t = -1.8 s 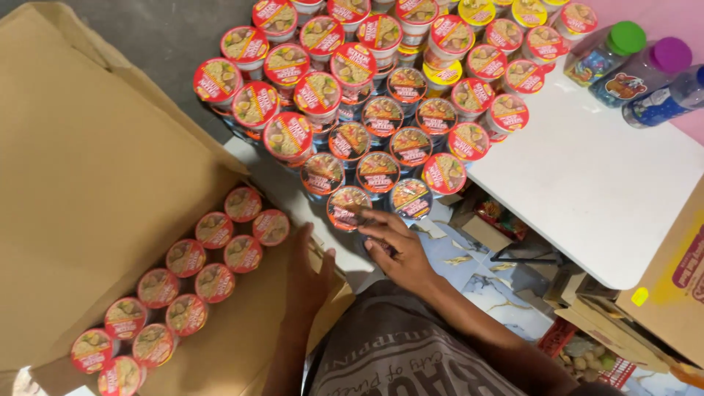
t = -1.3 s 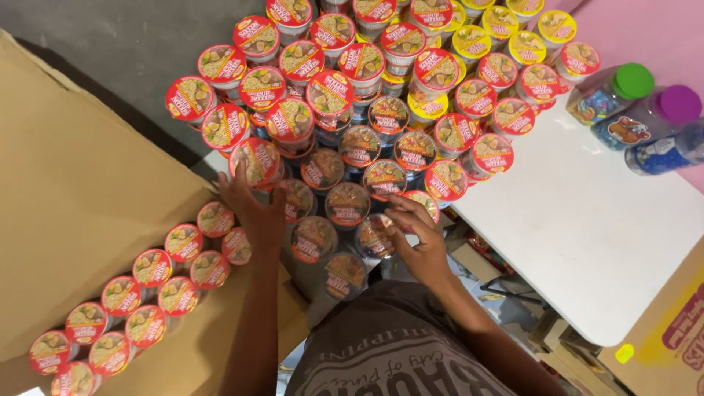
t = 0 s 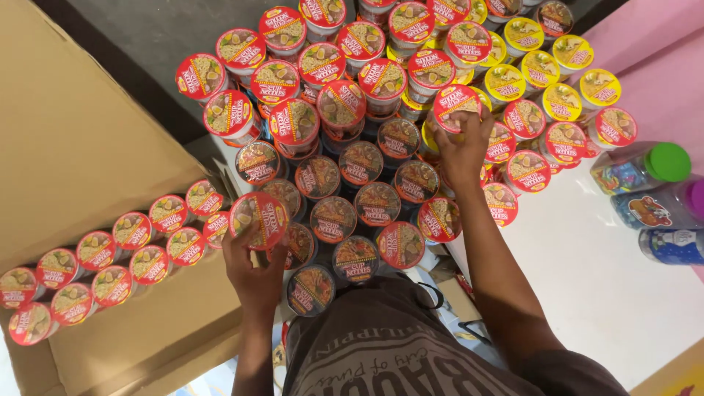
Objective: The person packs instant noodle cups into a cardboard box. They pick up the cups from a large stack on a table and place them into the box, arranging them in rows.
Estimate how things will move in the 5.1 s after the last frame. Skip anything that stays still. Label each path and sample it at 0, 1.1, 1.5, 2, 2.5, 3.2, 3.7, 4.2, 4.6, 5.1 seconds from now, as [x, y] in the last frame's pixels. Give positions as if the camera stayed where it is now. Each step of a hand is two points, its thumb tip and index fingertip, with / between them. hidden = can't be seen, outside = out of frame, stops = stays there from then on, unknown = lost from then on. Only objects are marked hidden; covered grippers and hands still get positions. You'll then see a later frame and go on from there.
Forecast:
red-lidded noodle cup: [260, 220] [207, 279] [134, 317] [96, 343] [125, 350] [110, 355] [84, 373] outside outside outside
red-lidded noodle cup: [458, 108] [270, 245] [191, 286] [153, 319] [169, 327] [160, 329] [135, 344] [57, 322] [34, 294] [26, 293]
left hand: [284, 240]/[255, 224] [221, 307]/[165, 280] [140, 348]/[80, 318] [115, 364]/[52, 337] [137, 365]/[98, 342] [128, 368]/[103, 346] [105, 386]/[77, 366] [17, 366]/outside [25, 322]/outside [22, 316]/outside
right hand: [435, 127]/[454, 116] [259, 289]/[258, 262] [176, 333]/[165, 300] [143, 355]/[135, 325] [166, 353]/[159, 332] [163, 354]/[150, 330] [140, 365]/[126, 344] [69, 346]/[46, 325] [51, 318]/[26, 297] [43, 313]/[22, 292]

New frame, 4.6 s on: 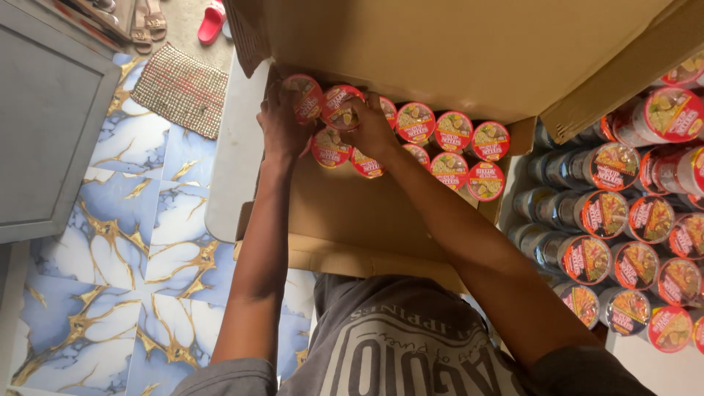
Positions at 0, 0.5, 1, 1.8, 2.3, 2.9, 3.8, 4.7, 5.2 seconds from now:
left hand: [314, 123]/[296, 91] [308, 113]/[293, 87] [309, 120]/[296, 91] [346, 196]/[333, 172] [295, 100]/[304, 110] [290, 97]/[295, 103] [321, 135]/[322, 136] [558, 253]/[561, 227] outside
right hand: [341, 139]/[342, 106] [339, 129]/[341, 98] [337, 129]/[341, 94] [369, 172]/[374, 145] [408, 206]/[415, 184] [403, 204]/[409, 181] [416, 203]/[427, 179] [592, 268]/[618, 245] outside

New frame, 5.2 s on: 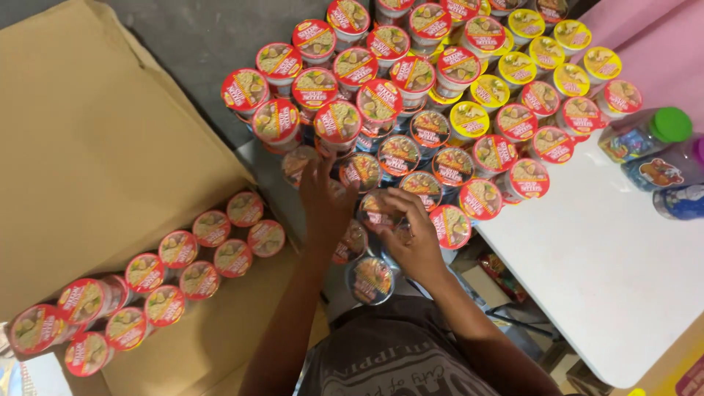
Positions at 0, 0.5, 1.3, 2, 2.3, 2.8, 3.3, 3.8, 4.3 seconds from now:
red-lidded noodle cup: [338, 122] [332, 129] [303, 227] [333, 235] [322, 256] [257, 287] [192, 309] [172, 311] [159, 287]
red-lidded noodle cup: [380, 101] [380, 101] [385, 135] [382, 201] [374, 221] [310, 245] [243, 280] [200, 291] [186, 268]
left hand: [356, 184]/[331, 157] [352, 150]/[338, 136] [331, 249]/[315, 241] [354, 265]/[334, 255] [337, 287]/[303, 274] [269, 321]/[224, 312] [198, 341]/[151, 326] [174, 338]/[164, 331] [145, 309]/[139, 303]
right hand: [379, 230]/[386, 199] [402, 188]/[409, 154] [383, 160]/[391, 139] [392, 238]/[388, 201] [380, 259]/[373, 220] [314, 287]/[299, 250] [235, 321]/[228, 286] [190, 326]/[184, 298] [175, 299]/[169, 274]

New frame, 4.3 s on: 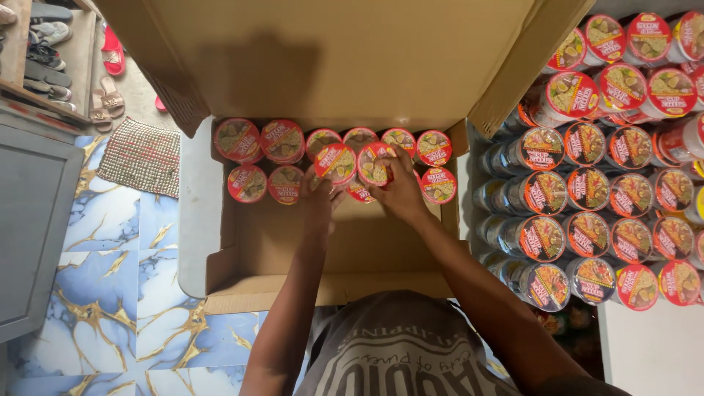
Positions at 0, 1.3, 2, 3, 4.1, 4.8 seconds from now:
red-lidded noodle cup: [336, 164] [327, 140] [328, 140] [334, 133] stops
red-lidded noodle cup: [377, 164] [369, 140] [370, 141] [368, 137] [387, 136] [387, 136]
left hand: [328, 178]/[317, 168] [326, 152]/[312, 155] [321, 154]/[314, 156] [318, 166]/[312, 165] [477, 228]/[476, 216] [617, 177]/[618, 144]
right hand: [368, 188]/[378, 163] [359, 163]/[370, 138] [359, 162]/[372, 139] [361, 162]/[371, 133] [499, 251]/[501, 230] [643, 252]/[657, 218]

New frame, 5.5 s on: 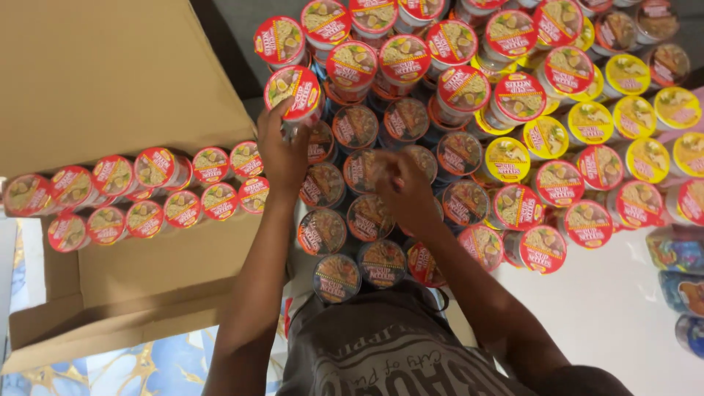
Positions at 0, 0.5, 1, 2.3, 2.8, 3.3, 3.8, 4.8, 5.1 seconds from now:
red-lidded noodle cup: [293, 93] [241, 203] [234, 224] [196, 242] [178, 219] [190, 181] [193, 162] [181, 157] [187, 156]
red-lidded noodle cup: [352, 65] [352, 68] [349, 89] [251, 235] [222, 219] [228, 186] [232, 165] [222, 147] [228, 147]
left hand: [307, 123]/[289, 99] [259, 227]/[235, 211] [251, 249]/[225, 234] [206, 271]/[173, 240] [178, 241]/[158, 225] [188, 202]/[172, 186] [195, 184]/[182, 169] [183, 197]/[165, 173] [178, 227]/[164, 209]
right hand: [377, 177]/[381, 154] [340, 106]/[346, 79] [338, 116]/[349, 100] [240, 271]/[245, 245] [208, 245]/[214, 228] [210, 207]/[222, 194] [220, 188]/[225, 174] [221, 180]/[218, 157] [216, 198]/[214, 167]

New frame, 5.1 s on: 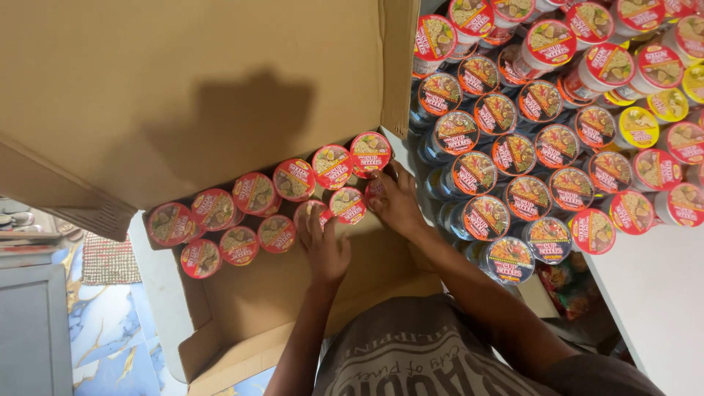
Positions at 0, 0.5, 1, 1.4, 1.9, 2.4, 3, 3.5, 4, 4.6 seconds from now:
red-lidded noodle cup: [611, 64] [611, 64] [611, 64] [611, 64] [611, 64] [604, 90] [589, 137] [604, 173] [564, 201] [404, 232]
red-lidded noodle cup: [659, 66] [659, 66] [659, 66] [659, 66] [659, 66] [659, 66] [661, 104] [636, 168] [605, 186] [462, 215]
left hand: [345, 234]/[333, 217] [364, 240]/[354, 218] [439, 238]/[433, 215] [559, 222]/[574, 208] [660, 139]/[671, 95] [647, 121]/[646, 98] [651, 169]/[644, 148] [682, 210]/[678, 184] [631, 240]/[626, 217] [462, 259]/[424, 238]
right hand: [373, 203]/[376, 172] [377, 239]/[374, 227] [445, 248]/[439, 236] [554, 225]/[556, 214] [692, 155]/outside [698, 141]/outside [693, 124]/outside [689, 208]/outside [652, 230]/[681, 195] [487, 258]/[491, 221]

